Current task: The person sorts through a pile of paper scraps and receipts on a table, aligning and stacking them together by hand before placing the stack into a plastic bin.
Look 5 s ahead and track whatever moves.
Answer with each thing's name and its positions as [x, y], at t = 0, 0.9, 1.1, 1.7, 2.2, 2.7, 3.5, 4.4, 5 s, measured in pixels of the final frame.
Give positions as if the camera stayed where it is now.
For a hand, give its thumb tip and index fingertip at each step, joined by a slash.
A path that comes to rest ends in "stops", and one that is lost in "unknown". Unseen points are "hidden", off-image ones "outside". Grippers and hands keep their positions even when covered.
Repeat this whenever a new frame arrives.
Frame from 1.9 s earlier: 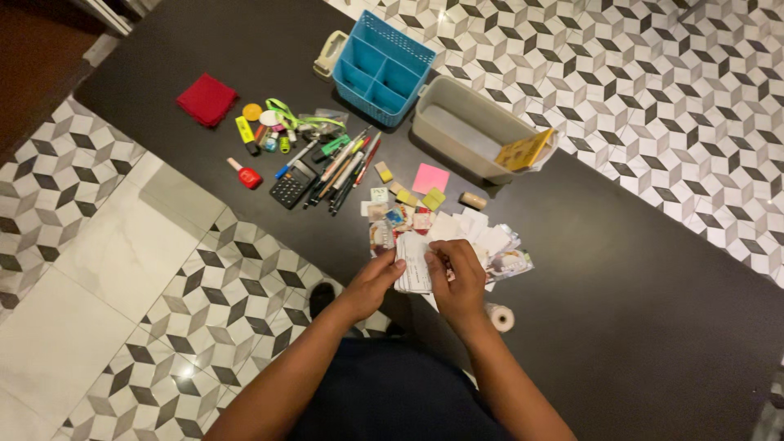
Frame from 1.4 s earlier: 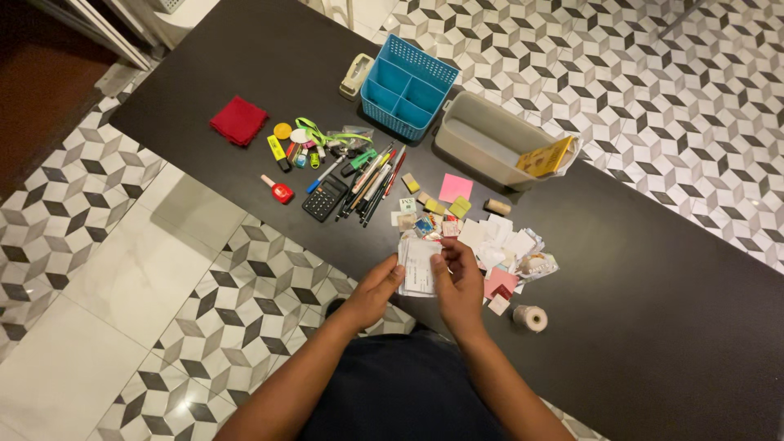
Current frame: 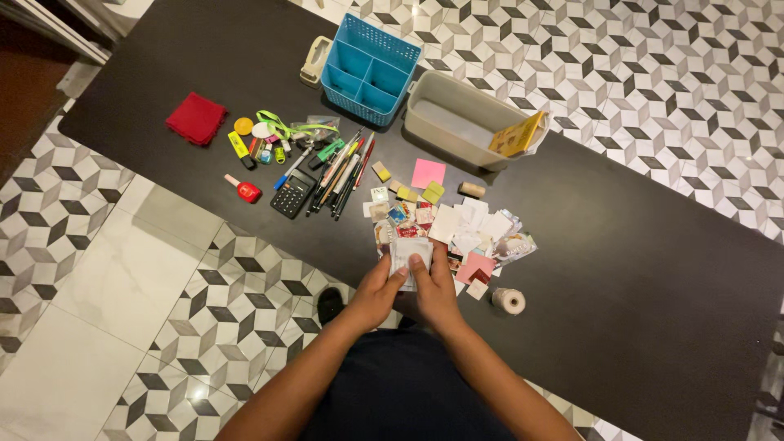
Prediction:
stack of white receipts: [410, 260] [444, 256] [426, 260] [412, 265] [423, 251] [420, 253] [430, 240] [398, 236] [390, 242]
white receipt with printed grid: [492, 227] [492, 227] [492, 227] [478, 220] [504, 210] [482, 228] [449, 243] [400, 232] hidden
left hand: [404, 267]/[409, 249] [439, 266]/[438, 250] [423, 268]/[422, 251] [410, 273]/[406, 258] [420, 260]/[416, 243] [418, 263]/[416, 249] [431, 253]/[428, 244] [396, 256]/[394, 243] [384, 249]/[384, 237]
right hand: [415, 254]/[418, 234] [450, 252]/[450, 239] [458, 231]/[447, 224] [477, 214]/[484, 204] [518, 205]/[528, 208] [497, 224]/[501, 216] [467, 258]/[469, 248] [410, 251]/[423, 219] [393, 258]/[412, 221]

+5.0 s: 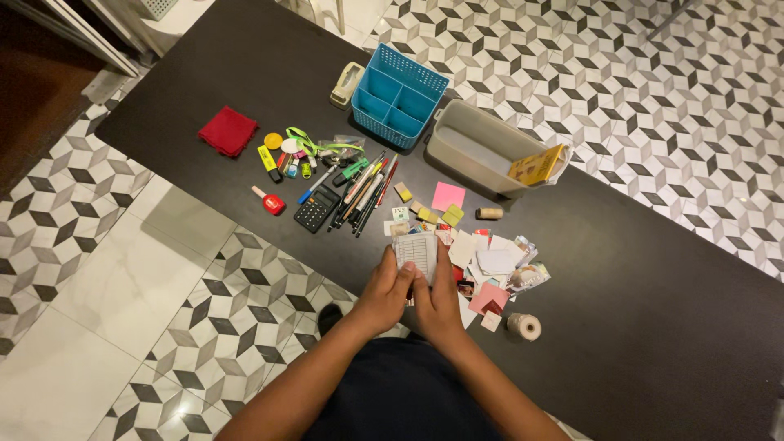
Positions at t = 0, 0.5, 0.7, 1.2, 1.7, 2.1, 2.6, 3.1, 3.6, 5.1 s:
stack of white receipts: [415, 257] [410, 263] [409, 262] [422, 266] [451, 269] [451, 272] [453, 270] [458, 267] [462, 271] [422, 257]
left hand: [410, 264]/[409, 252] [405, 264]/[407, 255] [409, 268]/[405, 258] [413, 274]/[412, 253] [440, 281]/[440, 273] [442, 286]/[435, 281] [446, 284]/[442, 263] [452, 282]/[442, 253] [454, 280]/[453, 265] [418, 265]/[417, 259]
right hand: [418, 273]/[437, 239] [405, 296]/[440, 242] [406, 297]/[437, 247] [427, 284]/[442, 245] [456, 278]/[458, 255] [456, 278]/[457, 252] [459, 278]/[453, 251] [465, 275]/[459, 247] [466, 275]/[463, 246] [495, 254]/[502, 250]

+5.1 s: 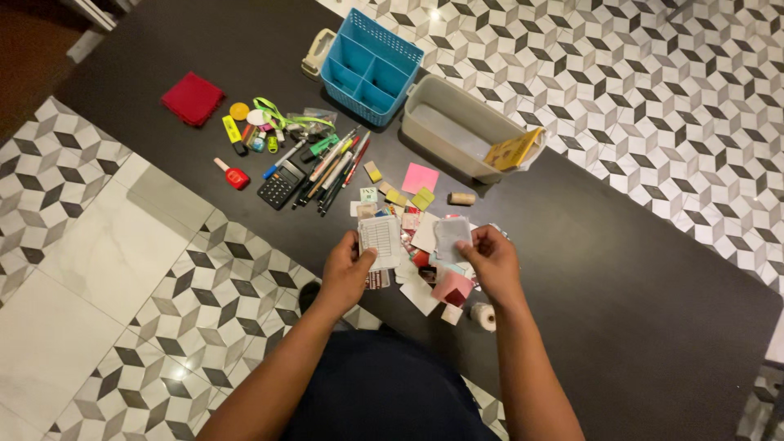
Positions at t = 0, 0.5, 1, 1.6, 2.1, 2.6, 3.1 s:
stack of white receipts: [380, 241] [353, 233] [308, 226] [285, 219] [287, 226] [281, 223] [305, 230]
folded white paper slip: [451, 239] [363, 232] [317, 224] hidden hidden hidden hidden
left hand: [374, 250]/[374, 243] [343, 246]/[344, 237] [292, 242]/[311, 218] [279, 224]/[291, 211] [281, 235]/[288, 223] [271, 228]/[283, 216] [299, 235]/[308, 222]
right hand: [457, 244]/[466, 241] [364, 244]/[376, 229] [314, 234]/[329, 209] [285, 231]/[301, 210] [288, 236]/[303, 219] [330, 251]/[339, 241] [404, 260]/[415, 243]

